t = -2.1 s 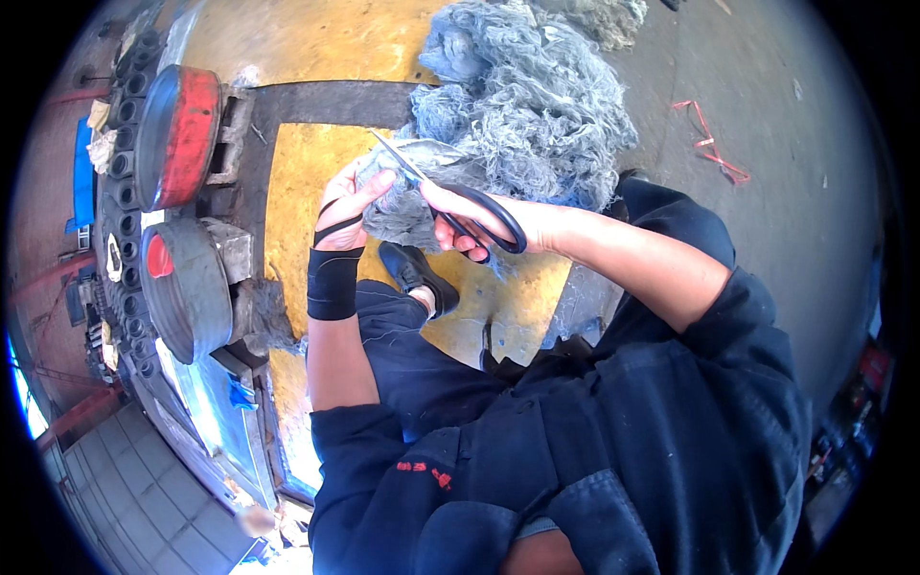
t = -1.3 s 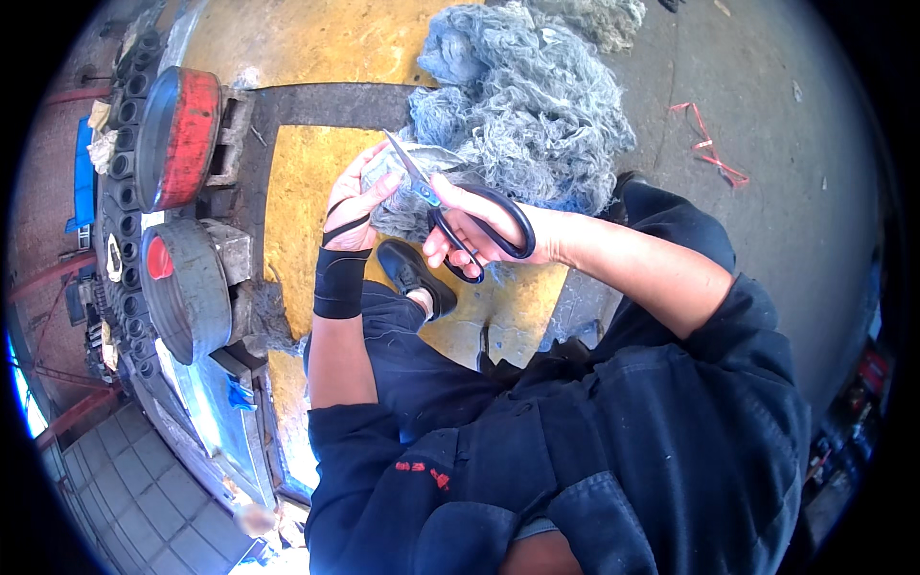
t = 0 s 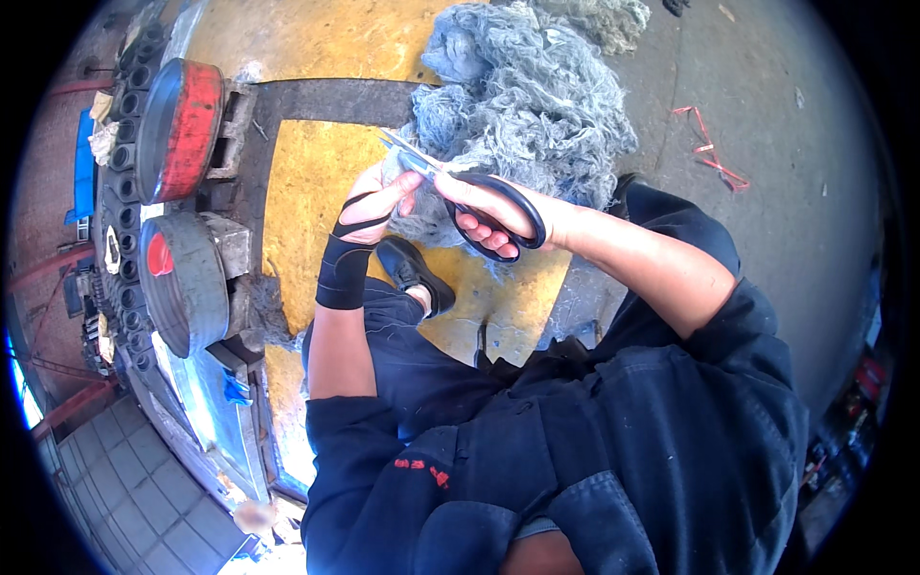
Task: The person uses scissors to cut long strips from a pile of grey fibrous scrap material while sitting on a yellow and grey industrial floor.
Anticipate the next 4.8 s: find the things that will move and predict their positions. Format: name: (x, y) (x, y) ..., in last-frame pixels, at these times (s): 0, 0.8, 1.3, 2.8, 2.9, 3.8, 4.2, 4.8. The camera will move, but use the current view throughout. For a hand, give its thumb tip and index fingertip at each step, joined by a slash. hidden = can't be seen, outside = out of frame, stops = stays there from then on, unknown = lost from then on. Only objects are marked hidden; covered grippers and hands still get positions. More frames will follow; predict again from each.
black-handled scissors: (460, 194) (486, 89) (650, 57) (508, 90) (476, 131) (498, 361) (488, 338) (507, 339)
frayed grey fabric strip: (414, 198) (435, 179) (426, 203) hidden hidden hidden hidden hidden
left hand: (419, 173)/(430, 168) (382, 162)/(389, 143) (241, 199)/(243, 206) (328, 246)/(333, 231) (382, 207)/(400, 201) (514, 233)/(513, 218) (371, 120)/(377, 106) (407, 219)/(402, 208)
right hand: (444, 176)/(480, 221) (494, 114)/(502, 102) (645, 44)/(642, 46) (520, 126)/(507, 103) (510, 163)/(497, 139) (523, 351)/(512, 341) (514, 335)/(501, 320) (532, 333)/(526, 319)

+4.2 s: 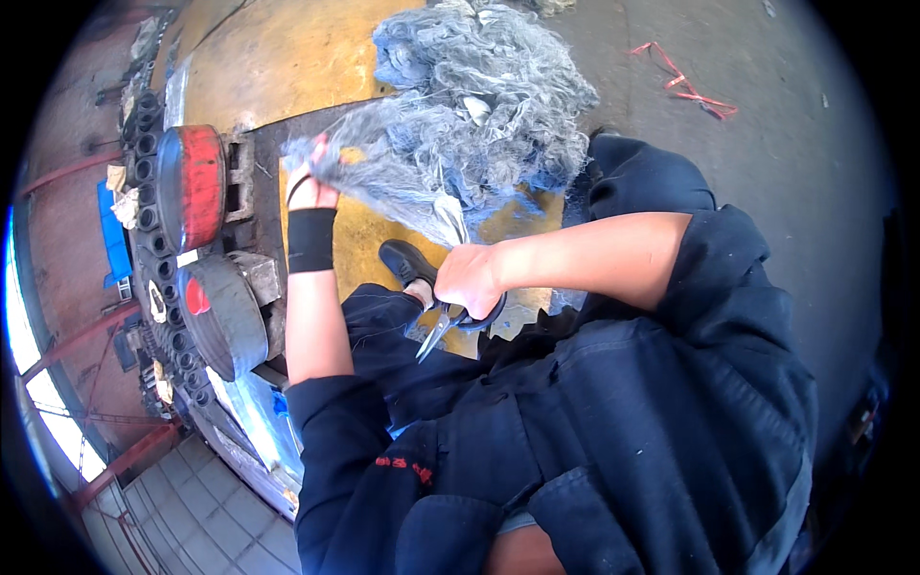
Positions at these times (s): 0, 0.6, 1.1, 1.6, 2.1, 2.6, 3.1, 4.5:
black-handled scissors: (451, 316) (470, 314) (485, 322) (442, 296) (353, 134) (340, 73) (399, 18) (441, 81)
frayed pale blue-grey fabric strip: (448, 213) (448, 213) (477, 207) (384, 196) (297, 233) (230, 198) (345, 135) (391, 166)
left hand: (319, 151)/(323, 137) (379, 224)/(377, 215) (464, 181)/(462, 181) (341, 163)/(351, 158) (253, 192)/(257, 184) (158, 209)/(162, 198) (326, 164)/(316, 165) (374, 195)/(385, 195)
right hand: (474, 309)/(463, 297) (492, 305)/(488, 293) (497, 314)/(491, 304) (472, 278)/(463, 269) (365, 167)/(362, 140) (340, 85)/(342, 61) (382, 10)/outside (433, 87)/(458, 80)

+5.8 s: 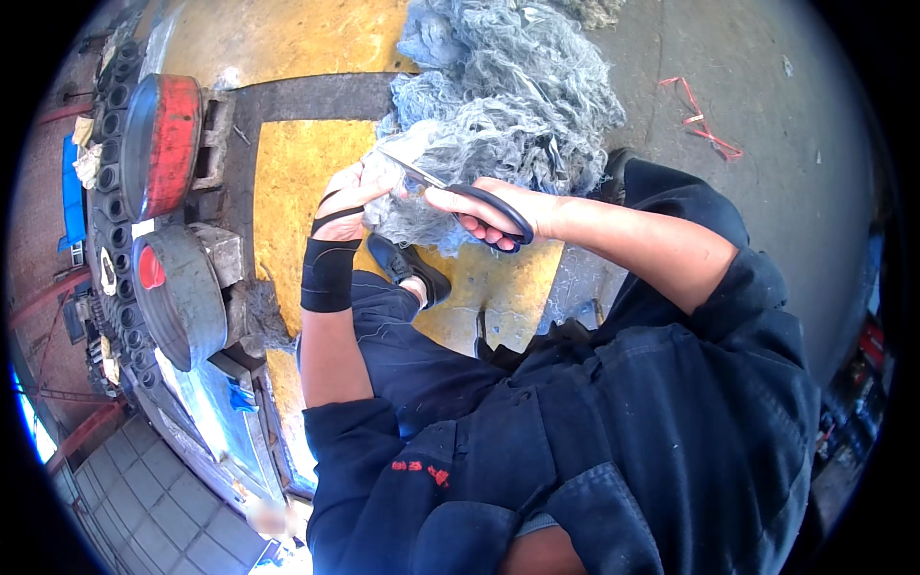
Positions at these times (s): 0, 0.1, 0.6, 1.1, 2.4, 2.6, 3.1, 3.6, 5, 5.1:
black-handled scissors: (457, 197) (457, 196) (453, 186) (460, 111) (672, 25) (678, 22) outside (550, 62) (430, 159) (429, 169)
frayed pale blue-grey fabric strip: (410, 180) (410, 179) (409, 177) (429, 185) (222, 231) (195, 290) (245, 450) hidden hidden hidden
left hand: (392, 178)/(401, 166) (392, 177)/(401, 171) (399, 172)/(404, 152) (422, 183)/(424, 176) (96, 300)/(109, 303) (116, 355)/(105, 376) (220, 488)/(216, 482) (265, 390)/(254, 380) (296, 292)/(317, 264) (298, 293)/(318, 265)
right hand: (432, 194)/(483, 228) (432, 193)/(486, 226) (433, 190)/(486, 222) (432, 141)/(470, 157) (636, 4)/(643, 12) (654, 5)/(658, 15) outside (510, 72)/(518, 67) (445, 186)/(444, 169) (440, 198)/(439, 180)

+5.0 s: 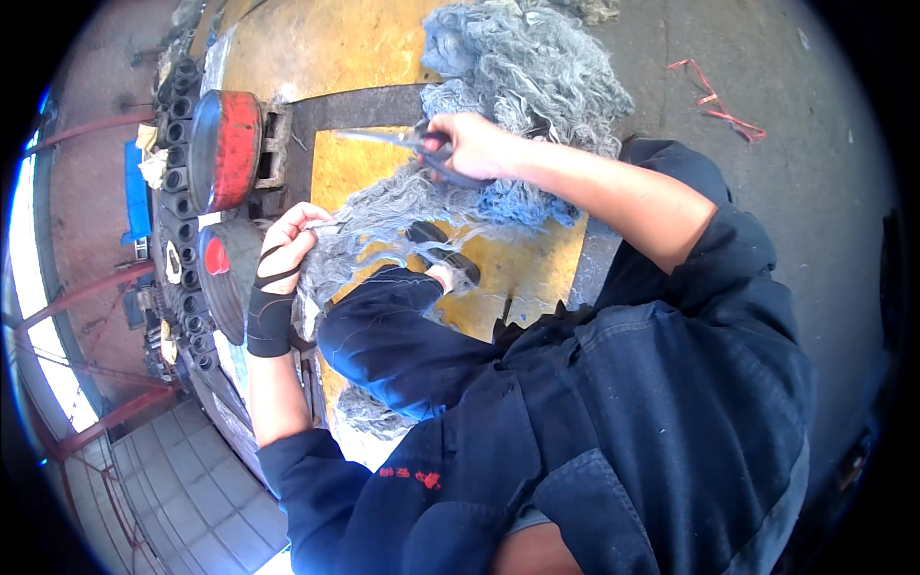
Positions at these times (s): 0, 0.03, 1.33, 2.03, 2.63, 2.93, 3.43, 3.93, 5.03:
black-handled scissors: (418, 144) (417, 151) outside outside (402, 95) (436, 38) (430, 118) (412, 114) (513, 132)
wide frayed blue-grey fabric strip: (367, 223) (366, 222) (282, 134) (256, 190) (423, 160) (398, 145) (352, 172) (419, 179) (399, 367)
left hand: (313, 239)/(329, 219) (314, 239)/(329, 219) (189, 192)/(195, 188) (229, 173)/(235, 162) (456, 155)/(410, 101) (324, 133)/(337, 112) (239, 194)/(239, 177) (427, 168)/(408, 143) (398, 407)/(365, 405)
right hand: (431, 163)/(431, 151) (427, 173)/(427, 159) outside outside (381, 134)/(390, 132) (406, 51)/(423, 73) (422, 169)/(420, 146) (392, 125)/(409, 143) (486, 138)/(509, 141)

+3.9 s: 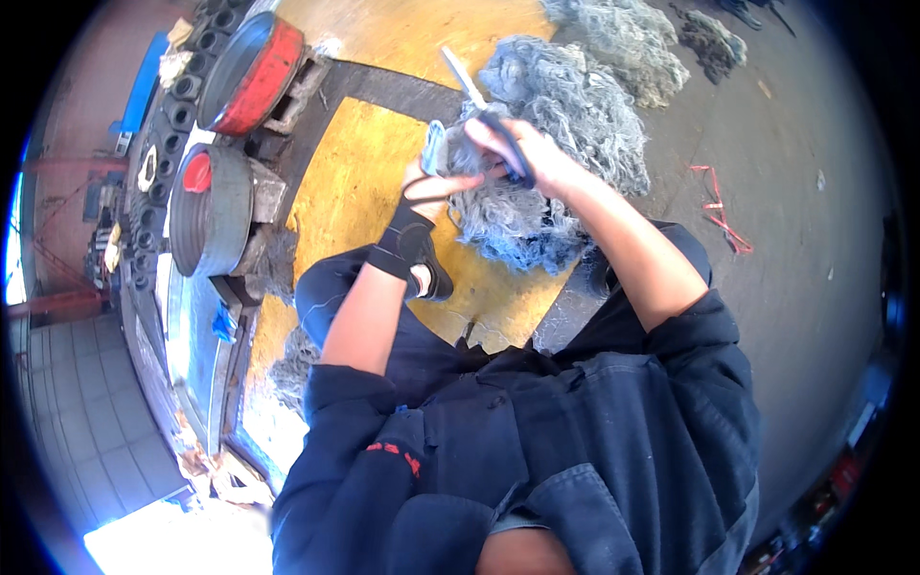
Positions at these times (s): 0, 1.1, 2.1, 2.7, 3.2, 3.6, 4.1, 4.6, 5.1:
black-handled scissors: (490, 119) (550, 172) (650, 104) (643, 91) (571, 79) (526, 96) (534, 93) (652, 61) (572, 82)
wide frayed blue-grey fabric strip: (467, 180) (340, 354) hidden hidden hidden (344, 392) stops
tangled grey fibre clump: hidden hidden (515, 196) (555, 185) (495, 184) (482, 123) (484, 123) (538, 111) (472, 150)
left hand: (472, 173)/(461, 142) (328, 395)/(294, 382) (483, 180)/(489, 175) (543, 178)/(543, 185) (421, 122)/(429, 127) (342, 43)/(360, 35) (350, 17)/(362, 10) (440, 116)/(428, 118) (357, 68)/(377, 64)
right hand: (474, 120)/(469, 143) (525, 168)/(540, 178) (650, 58)/(645, 72) (629, 63)/(622, 74) (562, 91)/(572, 99) (509, 110)/(526, 114) (516, 137)/(523, 124) (665, 48)/(689, 45) (575, 103)/(587, 100)

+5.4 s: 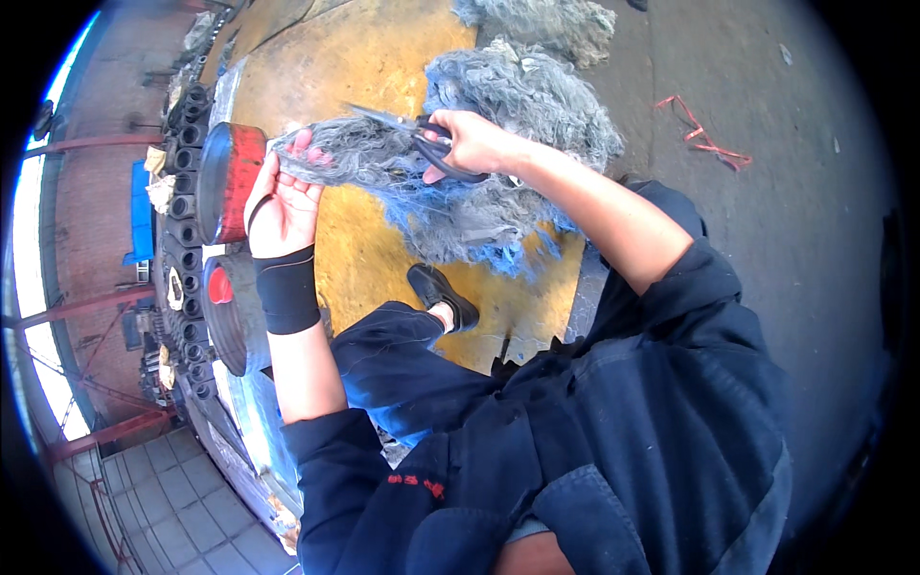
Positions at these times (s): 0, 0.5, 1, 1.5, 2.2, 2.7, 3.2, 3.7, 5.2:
black-handled scissors: (421, 137) (438, 80) (469, 68) (487, 86) (491, 81) (562, 44) (642, 30) (676, 27) (437, 144)
tangled grey fibre clump: (395, 170) (396, 151) (390, 121) (398, 143) (506, 171) (542, 117) (493, 123) (531, 98) (405, 210)
left hand: (266, 161)/(286, 142) (229, 170)/(242, 154) (203, 149)/(215, 129) (219, 145)/(234, 127) (455, 182)/(443, 154) (534, 187)/(513, 166) (376, 185)/(390, 158) (345, 192)/(349, 189) (354, 199)/(360, 192)
right hand: (429, 180)/(433, 147) (440, 105)/(451, 84) (486, 75)/(492, 60) (476, 110)/(509, 95) (494, 106)/(491, 87) (511, 42)/(535, 43) (619, 14)/(616, 15) outside/(648, 1) (433, 172)/(440, 150)

